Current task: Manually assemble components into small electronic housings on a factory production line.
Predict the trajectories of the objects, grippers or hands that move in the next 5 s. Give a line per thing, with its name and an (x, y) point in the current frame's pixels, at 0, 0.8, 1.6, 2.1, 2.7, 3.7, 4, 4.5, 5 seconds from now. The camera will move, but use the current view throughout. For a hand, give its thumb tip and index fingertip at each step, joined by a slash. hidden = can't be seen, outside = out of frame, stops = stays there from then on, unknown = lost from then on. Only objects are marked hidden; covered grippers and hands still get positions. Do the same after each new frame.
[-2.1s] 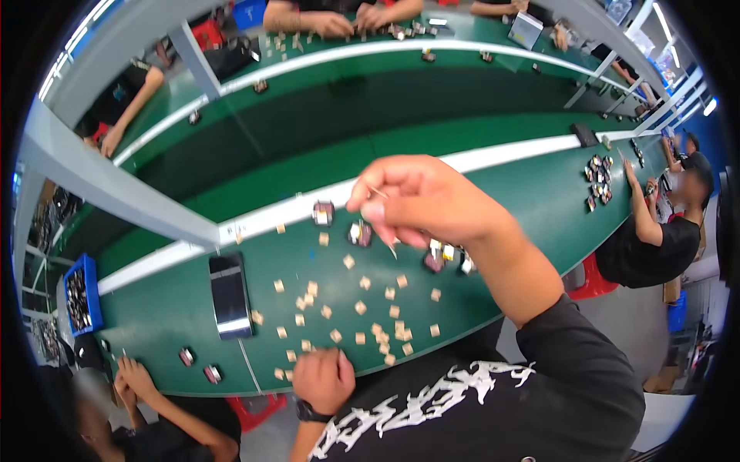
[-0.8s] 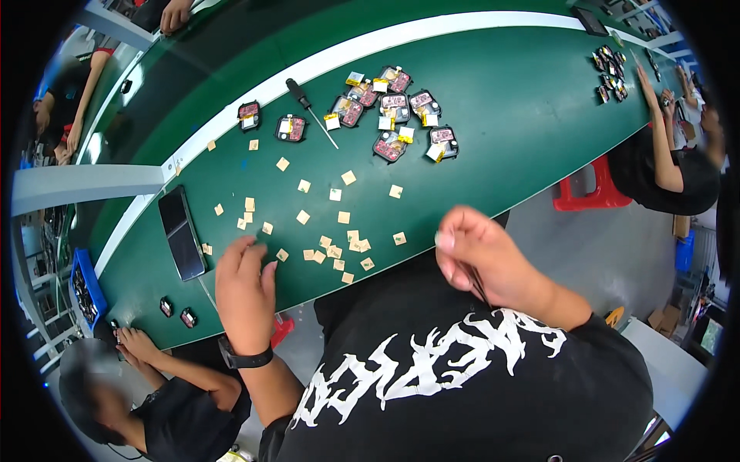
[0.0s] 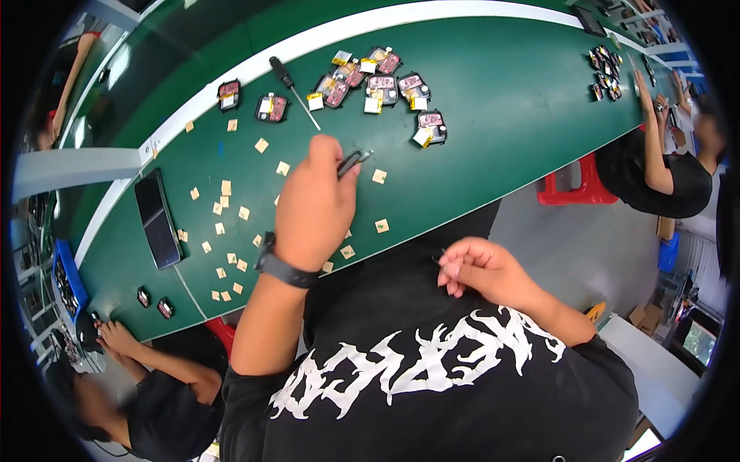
metal tweezers: (444, 263) (347, 225) (358, 239) (354, 241) (352, 236) (307, 243) (289, 215) (289, 97) (337, 85)
black housing with red board and battery: (351, 163) (293, 248) (274, 268) (291, 268) (299, 259) (261, 274) (204, 276) (162, 299) (161, 303)
tan square of backing paper: hidden hidden (327, 230) (328, 217) (323, 224) (272, 211) (262, 204) (274, 94) hidden
left hand: (352, 167)/(337, 158) (310, 249)/(316, 227) (280, 263)/(300, 236) (304, 266)/(319, 237) (312, 258)/(325, 233) (290, 273)/(290, 237) (215, 270)/(226, 255) (168, 297)/(160, 288) (161, 266)/(148, 256)
right hand: (452, 266)/(443, 263) (337, 246)/(348, 240) (329, 262)/(344, 248) (327, 257)/(337, 251) (332, 252)/(335, 249) (278, 264)/(283, 241) (266, 238)/(269, 229) (284, 123)/(297, 87) (340, 108)/(341, 81)

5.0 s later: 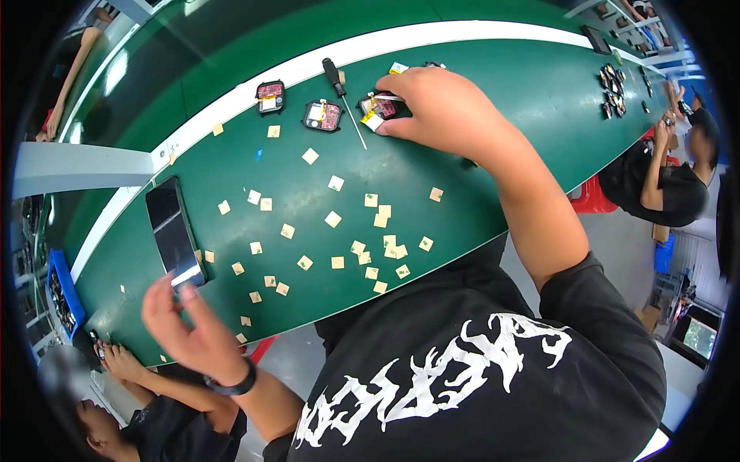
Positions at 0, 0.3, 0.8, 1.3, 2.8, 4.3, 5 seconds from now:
metal tweezers: (390, 98) (418, 117) (442, 165) (465, 219) (474, 226) hidden (499, 180)
black housing with red board and battery: (383, 110) (383, 130) (405, 207) (420, 225) (422, 255) hidden (156, 311)
black housing with red board and battery: (482, 148) (482, 148) (482, 148) (482, 148) (482, 148) (482, 148) (478, 165)
left hand: (184, 291)/(168, 279) (366, 243)/(331, 183) (405, 216)/(394, 173) (417, 238)/(409, 214) (422, 263)/(426, 233) (195, 312)/(190, 298) (155, 310)/(137, 300)
right hand: (394, 122)/(393, 95) (401, 154)/(403, 120) (465, 204)/(461, 204) (462, 234)/(471, 224) (452, 248)/(455, 235) (504, 174)/(526, 144) (478, 187)/(489, 156)

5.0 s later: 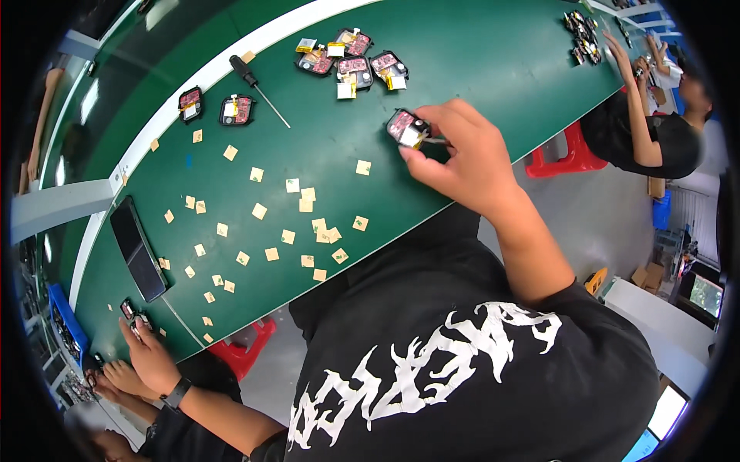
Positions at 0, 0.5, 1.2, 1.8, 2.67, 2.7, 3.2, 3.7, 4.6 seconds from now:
metal tweezers: (436, 141) (378, 188) (378, 196) (380, 194) (414, 203) (412, 203) (418, 186) (405, 207) (444, 259)
black housing with red board and battery: (406, 128) (320, 207) (332, 212) (334, 207) (341, 214) (341, 214) (355, 228) (350, 249) (352, 253)
tan square of backing paper: hidden (332, 205) (339, 202) (341, 198) (383, 192) (382, 194) (402, 163) (386, 173) (421, 264)
left hand: (138, 323)/(123, 318) (319, 221)/(311, 181) (334, 223)/(311, 202) (335, 222)/(314, 202) (340, 220)/(323, 208) (341, 220)/(324, 208) (348, 238)/(336, 221) (339, 261)/(326, 225) (345, 265)/(330, 222)
right hand: (412, 153)/(419, 116) (384, 214)/(375, 182) (383, 213)/(390, 212) (371, 210)/(383, 201) (376, 218)/(380, 209) (376, 218)/(380, 209) (373, 217)/(381, 198) (365, 239)/(359, 202) (402, 255)/(384, 238)

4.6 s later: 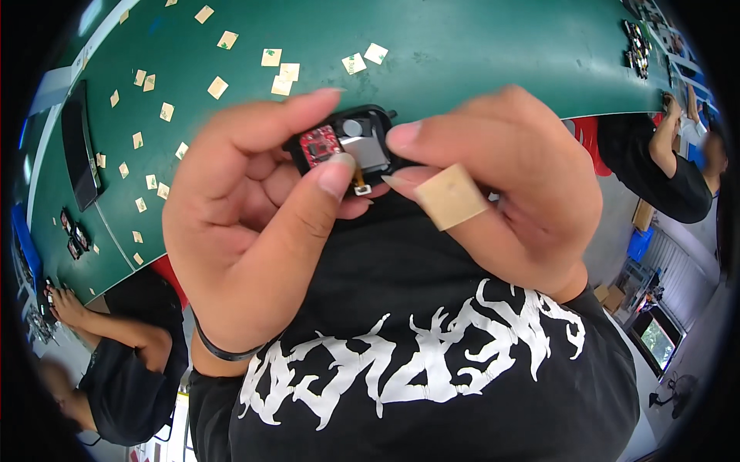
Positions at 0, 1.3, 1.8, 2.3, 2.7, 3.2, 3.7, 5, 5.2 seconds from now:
metal tweezers: (490, 198) (449, 248) (416, 238) (499, 172) (472, 226) (398, 242) (388, 254) (373, 259) (367, 255)
black housing with red board and battery: (343, 146) (355, 178) (340, 163) (298, 166) (316, 189) (334, 209) (350, 208) (354, 209) (346, 202)
tan square of backing paper: (451, 196) (415, 255) (387, 223) (468, 162) hidden hidden hidden hidden hidden
left hand: (325, 167)/(317, 94) (329, 200)/(320, 120) (321, 196)/(301, 123) (288, 194)/(263, 124) (279, 214)/(273, 123) (302, 237)/(280, 122) (322, 242)/(296, 121) (323, 244)/(320, 147) (333, 235)/(318, 138)
right hand: (417, 176)/(408, 132) (399, 208)/(397, 158) (377, 208)/(360, 139) (452, 183)/(463, 147) (479, 207)/(456, 193) (441, 231)/(430, 202) (433, 247)/(412, 216) (421, 240)/(399, 212) (420, 243)/(391, 207)

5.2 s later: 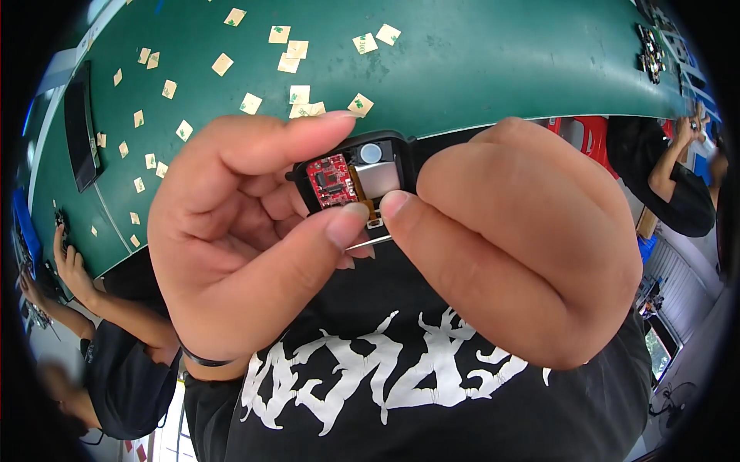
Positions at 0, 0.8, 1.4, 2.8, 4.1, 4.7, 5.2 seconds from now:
metal tweezers: (375, 238) (387, 228) (333, 221) hidden (426, 62) (447, 70) (511, 83)
black housing with red board and battery: (354, 177) (335, 171) (294, 165) (86, 227) stops
black housing with red board and battery: hidden hidden hidden outside (352, 63) (317, 56) (363, 70)
tan square of backing paper: hidden hidden hidden hidden (376, 52) (409, 55) (481, 43)
left hand: (337, 216)/(325, 111) (296, 220)/(294, 100) (261, 218)/(222, 125) (72, 232)/(63, 231) (340, 94)/(320, 31) (297, 84)/(288, 36) (344, 93)/(324, 40)
right hand: (433, 228)/(404, 183) (440, 245)/(419, 191) (397, 233)/(354, 182) outside (415, 83)/(428, 84) (432, 102)/(445, 70) (439, 111)/(452, 79)

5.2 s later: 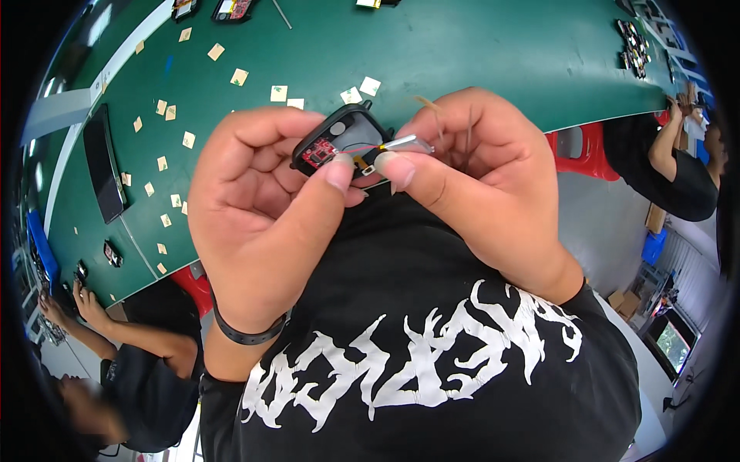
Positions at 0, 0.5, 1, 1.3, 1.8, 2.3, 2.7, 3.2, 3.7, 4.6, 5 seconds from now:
metal tweezers: (456, 134) (461, 180) (436, 158) (448, 118) (384, 138) (366, 141) (354, 152) (320, 190) (435, 45) (412, 110) (397, 149)
black housing with red board and battery: (340, 141) (315, 163) (307, 163) (302, 179) (294, 188) (274, 194) (252, 195) (213, 229) (134, 239) (103, 258) (103, 258)
black housing with red board and battery: outside outside outside outside outside outside outside outside outside (294, 172) (273, 154)
tan square of backing paper: (429, 104) (466, 166) (420, 130) (445, 81) (361, 109) (358, 96) (341, 120) (309, 151) (415, 26) (302, 190) hidden
left hand: (328, 159)/(310, 115) (327, 164)/(311, 139) (330, 171)/(315, 143) (321, 187)/(306, 156) (305, 196)/(293, 165) (295, 207)/(275, 176) (287, 207)/(267, 159) (217, 232)/(263, 162) (124, 248)/(126, 226) (252, 190)/(246, 123) (244, 168)/(238, 118)
right hand: (398, 168)/(409, 138) (393, 178)/(393, 148) (366, 165)/(363, 149) (357, 157)/(370, 144) (330, 178)/(336, 155) (310, 171)/(312, 150) (300, 195)/(312, 171) (278, 248)/(293, 193) (375, 60)/(409, 31) (299, 191)/(272, 139) (351, 158)/(382, 139)

